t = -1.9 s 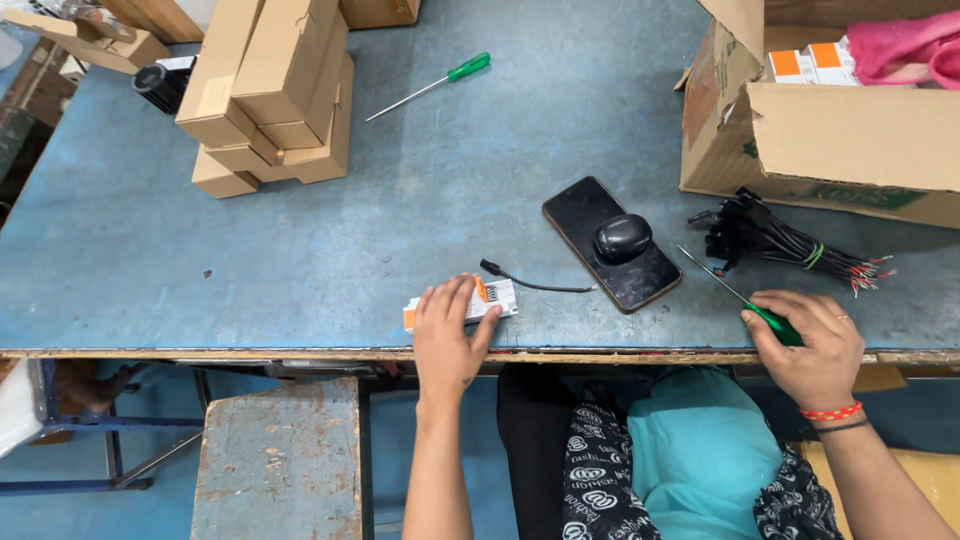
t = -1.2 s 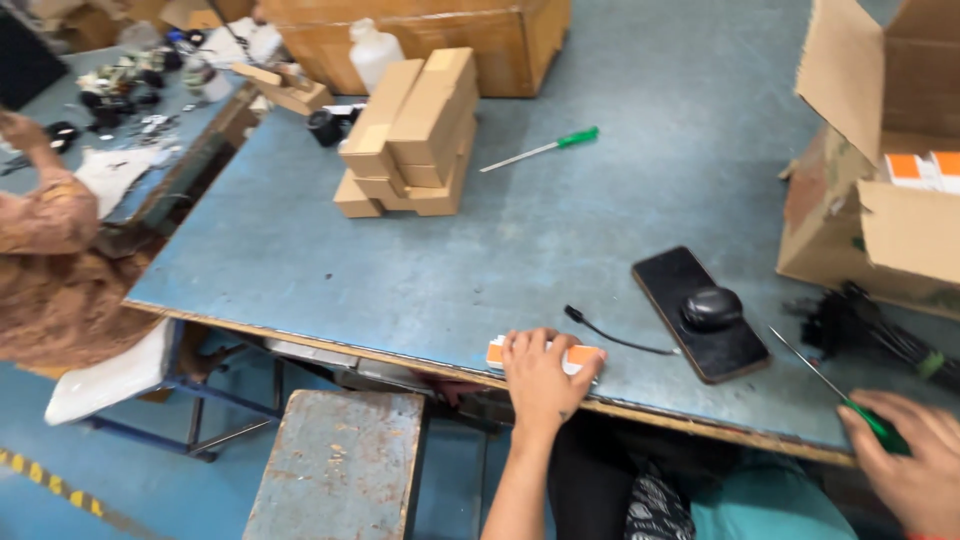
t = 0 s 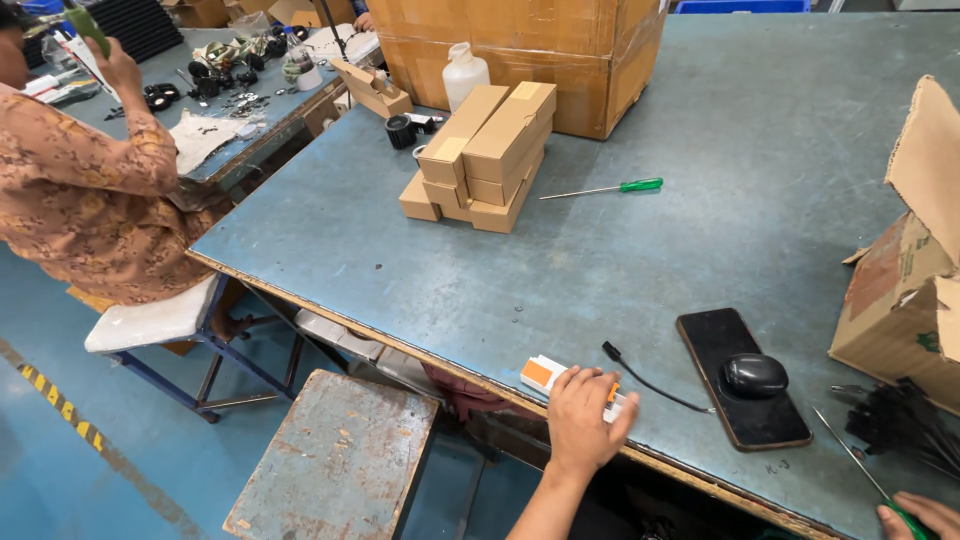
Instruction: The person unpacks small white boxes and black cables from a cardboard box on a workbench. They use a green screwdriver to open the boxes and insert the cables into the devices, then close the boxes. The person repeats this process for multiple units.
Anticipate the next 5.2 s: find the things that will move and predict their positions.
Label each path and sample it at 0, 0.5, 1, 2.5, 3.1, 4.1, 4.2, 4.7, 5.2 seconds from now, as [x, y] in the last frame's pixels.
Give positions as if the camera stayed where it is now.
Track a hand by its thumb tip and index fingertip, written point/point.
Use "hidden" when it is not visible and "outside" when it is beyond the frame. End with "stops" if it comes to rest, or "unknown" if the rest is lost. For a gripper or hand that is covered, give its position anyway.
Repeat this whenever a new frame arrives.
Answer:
white and orange LED driver: [573, 388] [576, 386] [571, 382] [678, 423] [685, 430] [660, 423] [659, 423] [657, 423] [655, 416]
green-handled screwdriver: [876, 486] [881, 481] [861, 464] [913, 488] stops
left hand: [631, 396]/[616, 374] [643, 404]/[639, 392] [647, 400]/[636, 392] [649, 383]/[666, 398] [659, 384]/[665, 408] [703, 479]/[678, 402] [702, 479]/[679, 405] [691, 483]/[669, 411] [688, 479]/[670, 408]
right hand: [859, 467]/[879, 470] [845, 464]/[864, 456] [820, 484]/[834, 459] [676, 446]/[695, 412] [679, 455]/[706, 419] [683, 487]/[679, 425] [686, 489]/[675, 427] [686, 487]/[678, 428] [683, 481]/[676, 425]

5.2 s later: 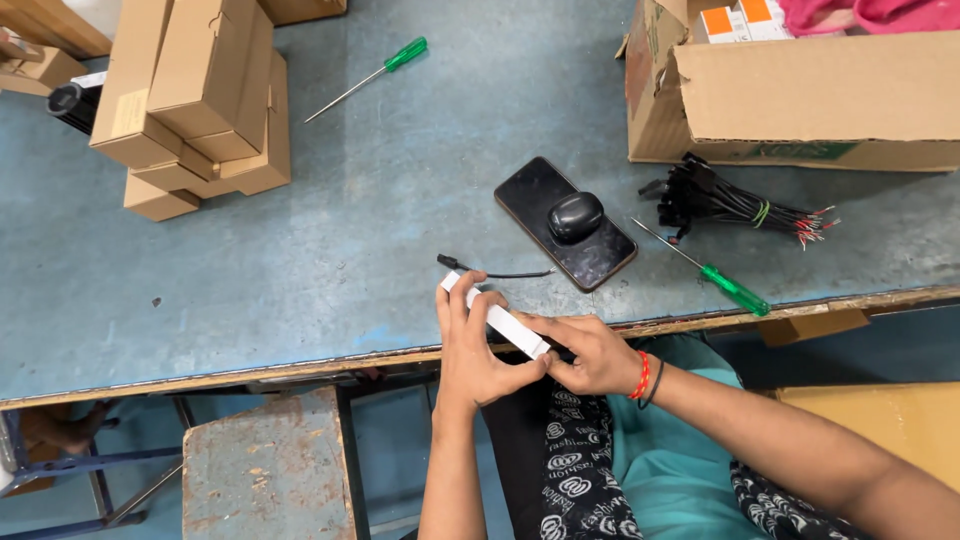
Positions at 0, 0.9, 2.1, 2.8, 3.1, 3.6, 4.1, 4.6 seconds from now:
white and orange LED driver: [495, 315] [436, 336] [419, 327] [416, 325] [414, 324] [412, 323] [416, 316] [522, 351]
short black connector cable: [492, 276] [492, 276] [509, 288] hidden hidden hidden hidden hidden
bundle of black cables: [735, 207] [735, 207] [735, 207] [718, 204] [796, 260] outside outside outside
left hand: [543, 357]/[503, 303] [513, 348]/[439, 318] [480, 342]/[410, 320] unknown
right hand: [544, 356]/[516, 313] [528, 346]/[525, 333] [518, 300]/[521, 292] [722, 227]/[737, 221] [803, 292]/[832, 291] [959, 32]/outside [867, 78]/[912, 28] [702, 308]/[733, 236]

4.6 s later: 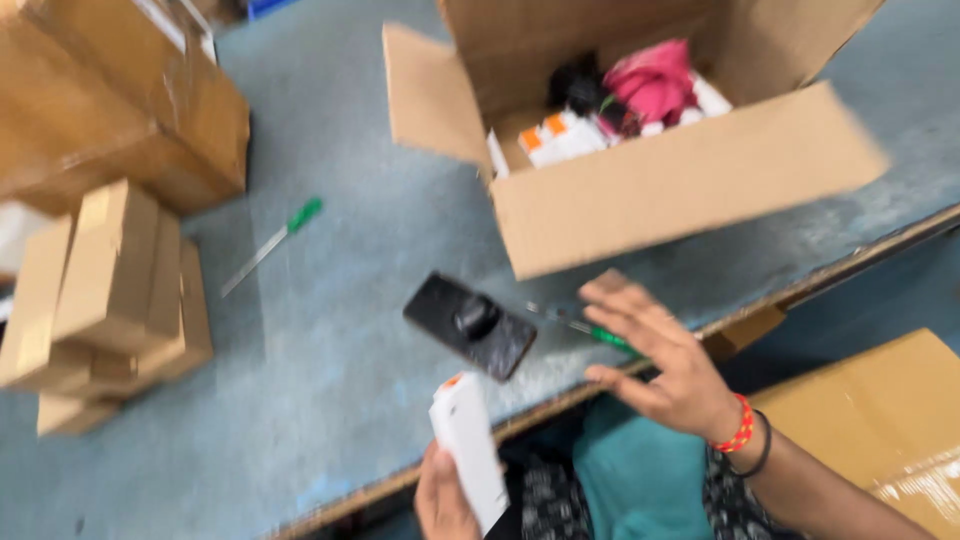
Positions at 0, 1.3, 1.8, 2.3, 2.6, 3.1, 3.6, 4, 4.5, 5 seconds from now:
white and orange LED driver: [471, 450] hidden hidden hidden [482, 492] [475, 497] [458, 500] [454, 506] [457, 505] [447, 511]

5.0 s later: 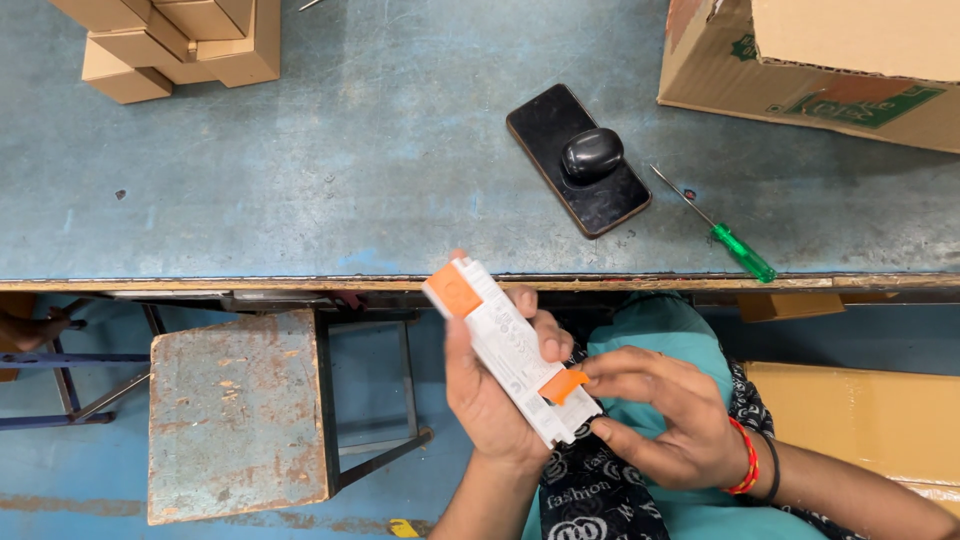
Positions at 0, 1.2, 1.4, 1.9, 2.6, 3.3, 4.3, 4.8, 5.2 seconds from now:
white and orange LED driver: [511, 351] [514, 360] [516, 355] [529, 355] [550, 409] [570, 414] [548, 393] [539, 351] [505, 367]
left hand: [453, 325]/[473, 261] [440, 326]/[493, 294] [443, 320]/[506, 310] [469, 319]/[525, 314] [601, 383]/[543, 363] [624, 390]/[564, 376] [618, 387]/[569, 366] [546, 344]/[452, 306] [472, 313]/[487, 291]
right hand: [597, 427]/[594, 386] [570, 426]/[583, 384] [567, 421]/[581, 377] [557, 417]/[572, 372] [624, 403]/[597, 382] [643, 428]/[605, 394] [622, 424]/[597, 389] [608, 389]/[597, 359] [581, 423]/[570, 393]

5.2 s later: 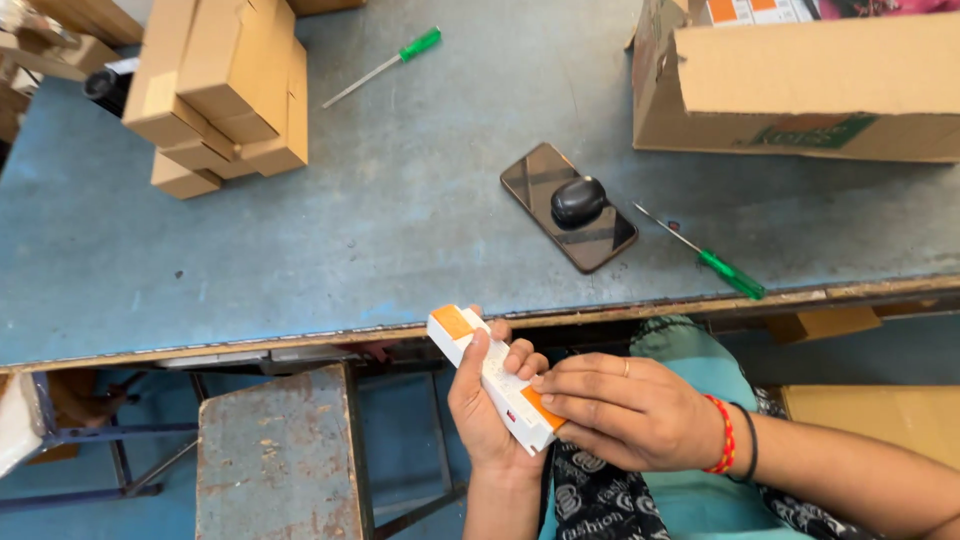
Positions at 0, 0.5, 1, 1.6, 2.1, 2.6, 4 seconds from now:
white and orange LED driver: [495, 378] [500, 382] [590, 430] [587, 427] [463, 381] [444, 360] [441, 288]
green-handled screwdriver: [701, 252] [701, 252] [701, 252] [701, 252] [701, 252] [700, 257] [545, 315]
left hand: [466, 335]/[479, 315] [512, 371]/[443, 296] [620, 452]/[620, 428] [610, 445]/[613, 403] [415, 360]/[431, 334] [386, 349]/[409, 321] [479, 283]/[478, 284]
right hand: [563, 420]/[547, 390] [584, 438]/[564, 401] [615, 470]/[557, 414] [604, 475]/[559, 420] [671, 268]/[685, 228] [709, 276]/[716, 252] [546, 324]/[546, 312]

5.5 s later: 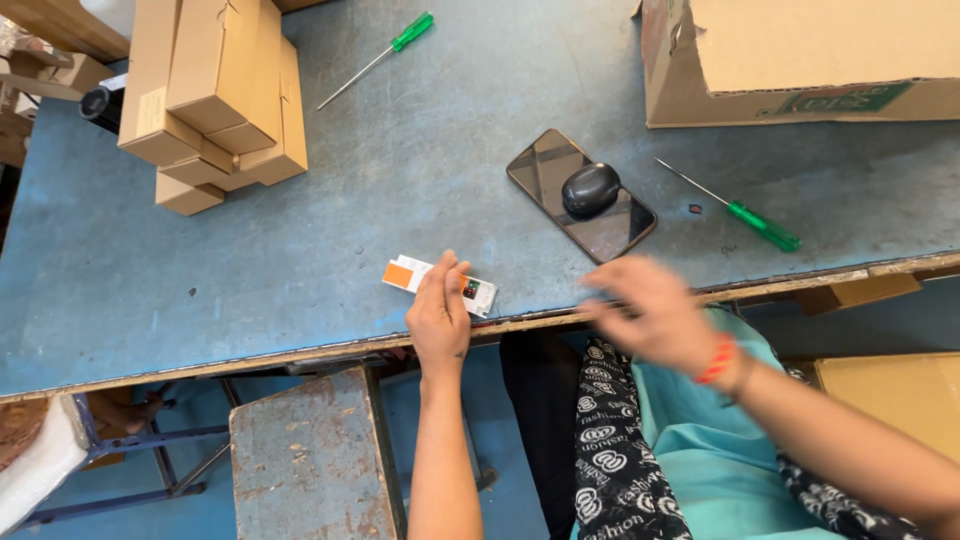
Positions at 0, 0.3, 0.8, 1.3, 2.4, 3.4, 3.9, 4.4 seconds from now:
white and orange LED driver: [439, 285] [430, 299] [414, 354] [14, 501] [59, 456] [160, 426] [232, 412] [396, 286]
left hand: [455, 274]/[454, 255] [443, 285]/[447, 268] [424, 381]/[393, 339] [95, 496]/[8, 537] [116, 458]/[30, 493] [210, 426]/[146, 446] [272, 413]/[210, 426] [397, 317]/[372, 282]
right hand: [588, 308]/[591, 276] [467, 342]/[473, 288] [497, 323]/[491, 286] [509, 305]/[510, 290] [528, 294]/[524, 283] outside outside unknown

